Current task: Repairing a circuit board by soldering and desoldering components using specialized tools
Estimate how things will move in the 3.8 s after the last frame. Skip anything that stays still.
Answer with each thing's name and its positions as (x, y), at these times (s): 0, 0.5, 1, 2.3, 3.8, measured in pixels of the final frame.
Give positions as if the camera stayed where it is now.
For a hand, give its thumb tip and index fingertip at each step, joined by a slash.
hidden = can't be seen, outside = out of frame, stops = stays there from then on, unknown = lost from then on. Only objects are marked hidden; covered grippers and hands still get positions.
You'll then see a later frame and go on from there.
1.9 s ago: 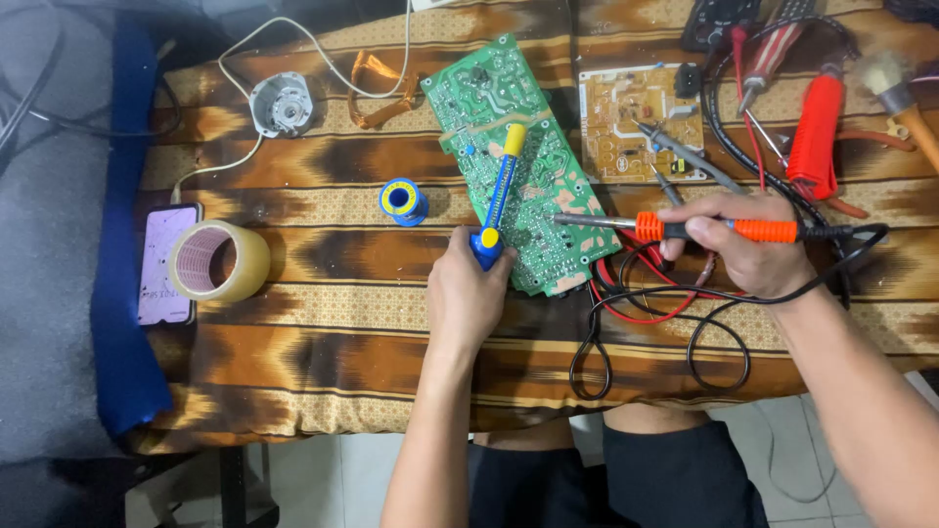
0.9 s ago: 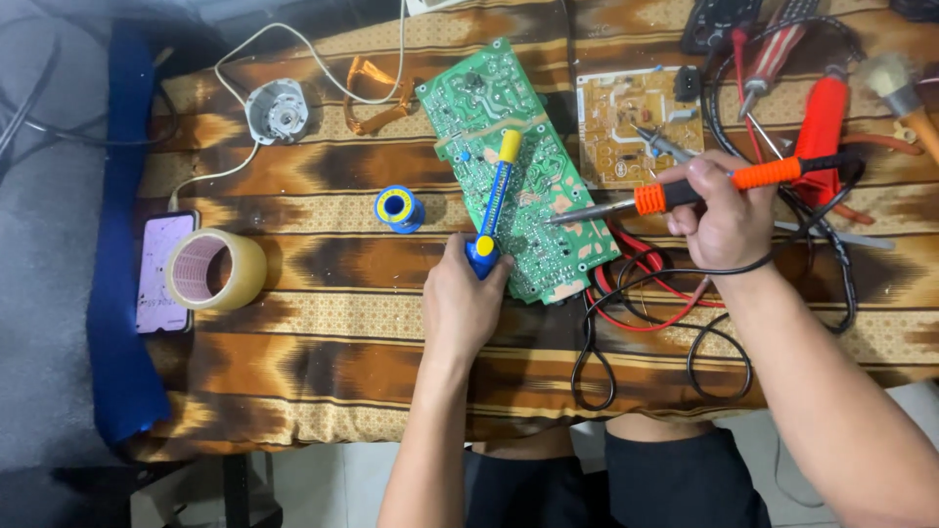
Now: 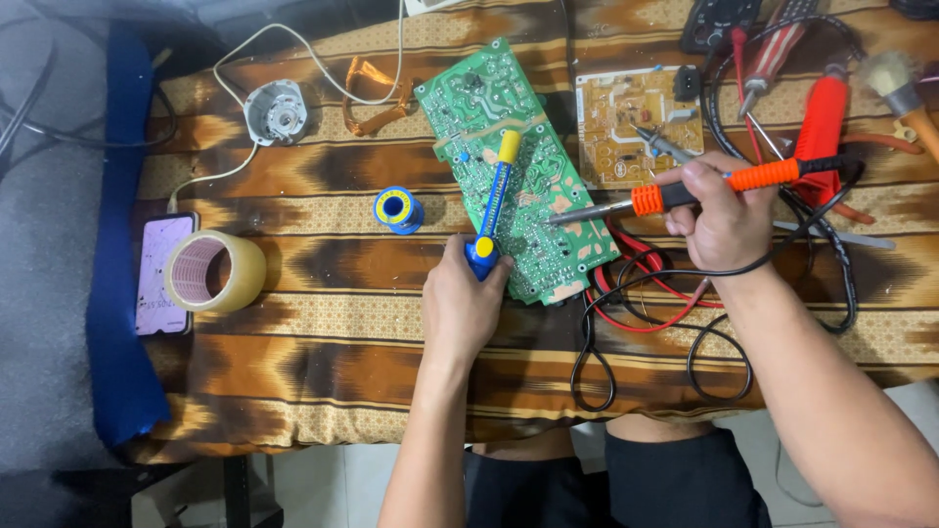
orange and black soldering iron: (675, 194) (667, 184) stops
right hand: (690, 167)/(660, 181) (673, 156)/(654, 174) (674, 156)/(649, 171) (674, 151)/(647, 168) (669, 151)/(648, 164)

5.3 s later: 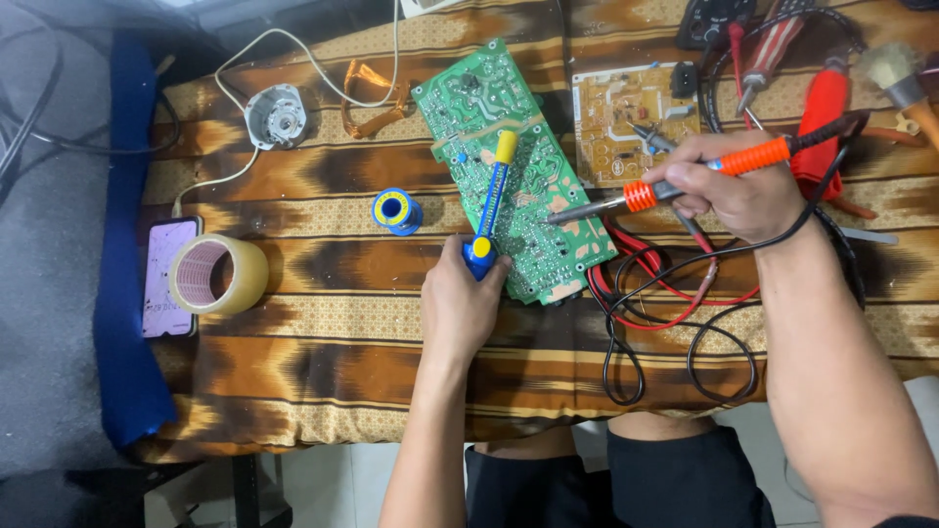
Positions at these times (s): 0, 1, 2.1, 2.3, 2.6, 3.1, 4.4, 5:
orange and black soldering iron: (666, 189) (666, 195) (746, 173) (707, 181) (688, 185) (671, 193) (698, 189) (740, 204)
blue and yellow desoldering pump: (478, 257) (478, 255) (581, 320) (407, 124) (341, 156) (379, 152) (364, 162) (552, 358)
left hand: (506, 259)/(480, 251) (505, 260)/(479, 252) (623, 375)/(584, 305) (383, 114)/(442, 97) (297, 186)/(339, 108) (352, 177)/(385, 113) (336, 187)/(373, 123) (534, 371)/(554, 333)
right hand: (669, 169)/(651, 178) (673, 176)/(654, 182) (767, 180)/(728, 162) (731, 173)/(693, 171) (719, 167)/(684, 177) (697, 177)/(670, 185) (727, 175)/(691, 180) (779, 206)/(723, 181)

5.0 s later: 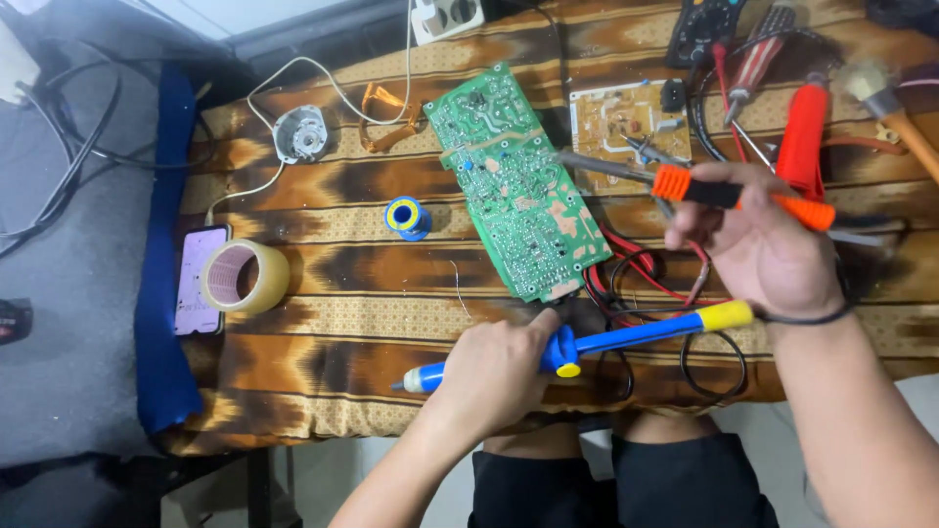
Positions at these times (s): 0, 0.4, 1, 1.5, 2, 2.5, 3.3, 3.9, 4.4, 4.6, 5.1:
orange and black soldering iron: (709, 192) (613, 238) (597, 223) (510, 266) (283, 182) (308, 177) (316, 178) stops
blue and yellow desoldering pump: (555, 351) (602, 354) (435, 246) (422, 250) stops
large green circuit board: (516, 185) (516, 185) (516, 185) (516, 185) (516, 185) (516, 185) (541, 161) (592, 134) (577, 126) stops
left hand: (535, 360)/(554, 324) (600, 348)/(605, 321) (452, 273)/(406, 220) (536, 316)/(535, 302) (298, 199)/(295, 212) (338, 205)/(308, 202) (487, 249)/(480, 236) (600, 194)/(594, 183) (594, 194)/(593, 187) (591, 195)/(592, 187) (585, 193)/(585, 184)
right hand: (752, 197)/(702, 177) (648, 252)/(606, 231) (579, 270)/(579, 223) (544, 322)/(543, 255) (498, 424)/(474, 374) (534, 268)/(561, 203) (580, 248)/(577, 209) (648, 212)/(631, 221) (629, 212)/(615, 217) (628, 208)/(613, 214) (628, 208)/(612, 196)

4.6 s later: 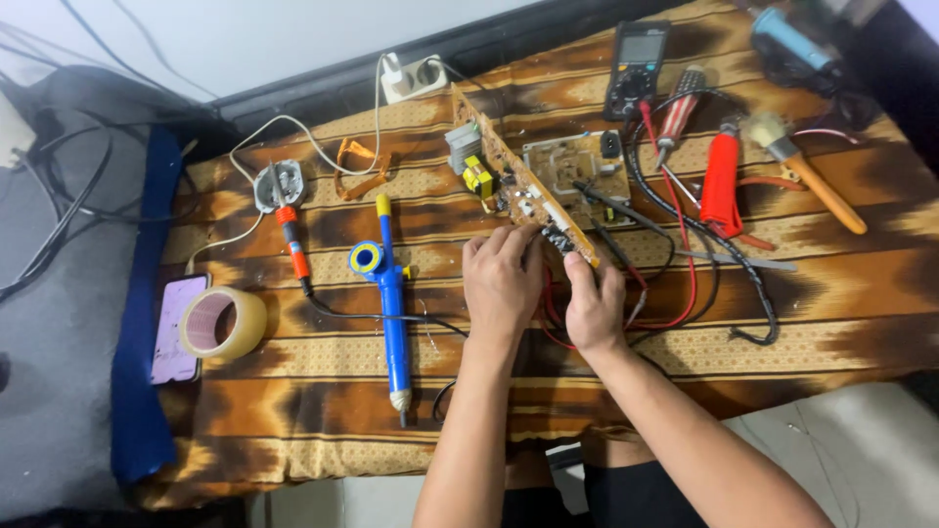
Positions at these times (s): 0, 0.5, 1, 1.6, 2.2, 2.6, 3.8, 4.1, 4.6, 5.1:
left hand: (538, 238)/(537, 231) (534, 236)/(533, 228) (530, 237)/(527, 231) (531, 236)/(527, 232) (527, 224)/(526, 216) (538, 232)/(536, 226) (529, 235)/(528, 227) (544, 232)/(540, 222) (533, 231)/(531, 225) (506, 259)/(508, 251)
right hand: (571, 248)/(561, 254) (567, 249)/(556, 238) (560, 249)/(546, 232) (561, 255)/(551, 238) (575, 253)/(565, 254) (566, 251)/(559, 257) (579, 245)/(567, 248) (577, 247)/(566, 251) (573, 248)/(563, 251) (558, 259)/(552, 219)

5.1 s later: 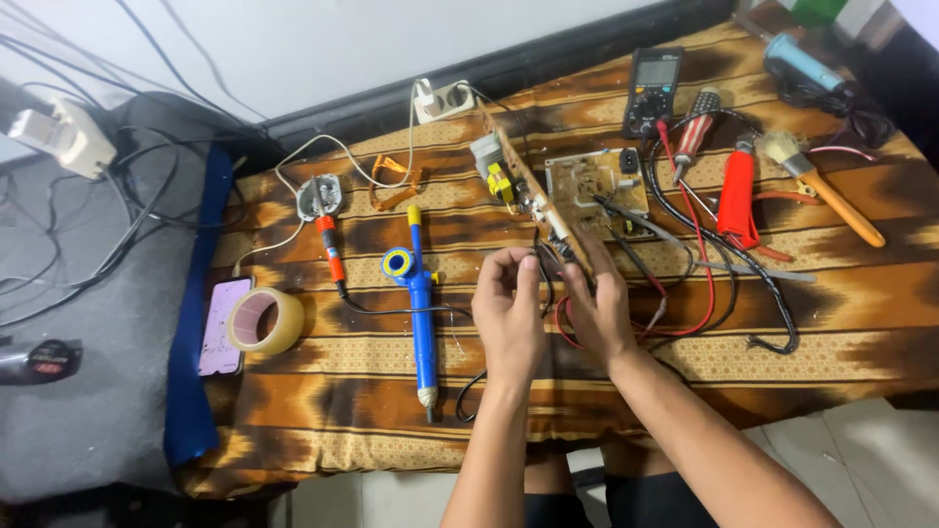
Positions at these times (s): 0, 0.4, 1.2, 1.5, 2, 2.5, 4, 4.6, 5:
large green circuit board: (536, 195) (503, 222) (486, 220) stops
tiny electronic component: (533, 251) (541, 236) (555, 209) (558, 222) stops
left hand: (528, 260)/(530, 252) (494, 280)/(510, 283) (550, 215)/(557, 219) (555, 224)/(562, 228) stops
right hand: (577, 260)/(571, 225) (522, 296)/(510, 256) (568, 209)/(555, 187) (560, 229)/(553, 212) (559, 222)/(559, 213) (560, 228)/(561, 222) (566, 227)/(571, 225) (565, 223)/(565, 221) (563, 224)/(561, 224)

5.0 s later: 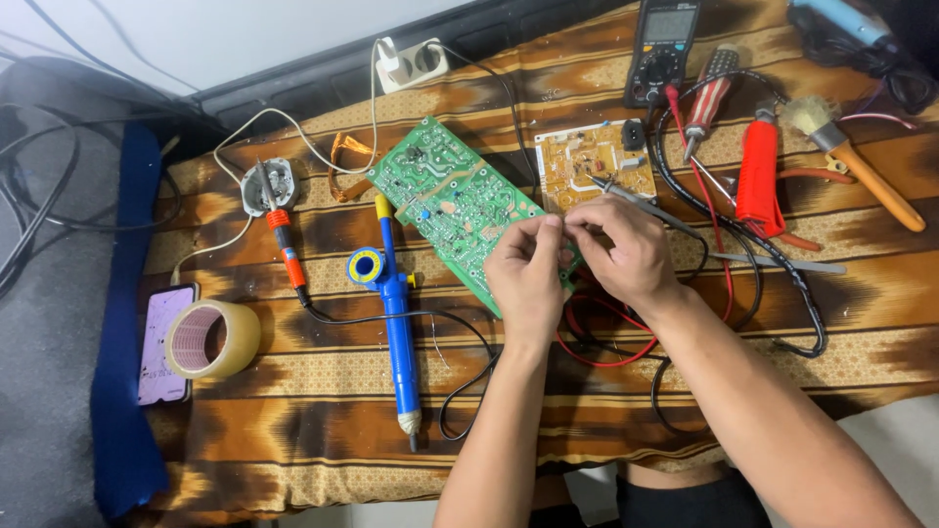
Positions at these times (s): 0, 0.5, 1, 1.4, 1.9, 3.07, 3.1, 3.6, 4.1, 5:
tiny electronic component: (562, 219) (561, 218) (566, 218) (566, 224) (566, 223) hidden hidden (578, 215) (690, 135) hidden
gray multimeter probe with black lead: (635, 199) (635, 199) (635, 199) (635, 199) (635, 199) (635, 199) (635, 199) (635, 199) (635, 199) (690, 163)
left hand: (551, 220)/(558, 222) (547, 219)/(557, 220) (555, 222)/(563, 224) (557, 223)/(566, 231) (557, 224)/(565, 233) (655, 273)/(651, 272) (650, 270)/(648, 271) (571, 225)/(578, 224) (567, 222)/(568, 217) (594, 239)/(594, 239)
right hand: (564, 218)/(563, 219) (566, 220)/(562, 218) (573, 214)/(568, 211) (571, 222)/(564, 219) (576, 218)/(566, 219) (695, 144)/(677, 152) (690, 145)/(674, 152) (582, 221)/(583, 209) (706, 145)/(696, 132) (653, 175)/(669, 159)

